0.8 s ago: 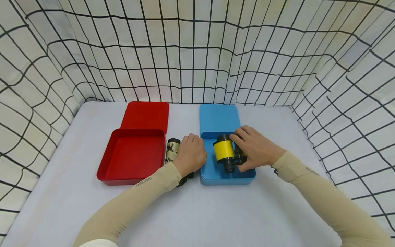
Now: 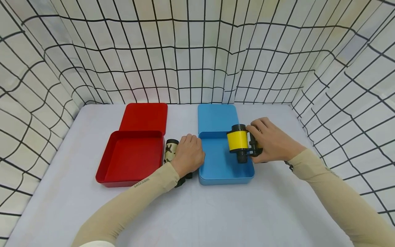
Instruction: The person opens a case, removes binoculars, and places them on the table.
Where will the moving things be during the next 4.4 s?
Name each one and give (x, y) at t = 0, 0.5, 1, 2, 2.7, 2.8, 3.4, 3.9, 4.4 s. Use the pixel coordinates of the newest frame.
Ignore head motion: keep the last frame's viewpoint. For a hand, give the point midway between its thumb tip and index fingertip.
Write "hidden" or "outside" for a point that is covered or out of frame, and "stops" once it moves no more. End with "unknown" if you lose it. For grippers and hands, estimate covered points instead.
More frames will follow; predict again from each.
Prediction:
yellow and black binoculars: (249, 143) (260, 140) (268, 141) (267, 149) (265, 153) stops
right hand: (241, 144) (252, 141) (259, 141) (258, 150) (255, 154) stops

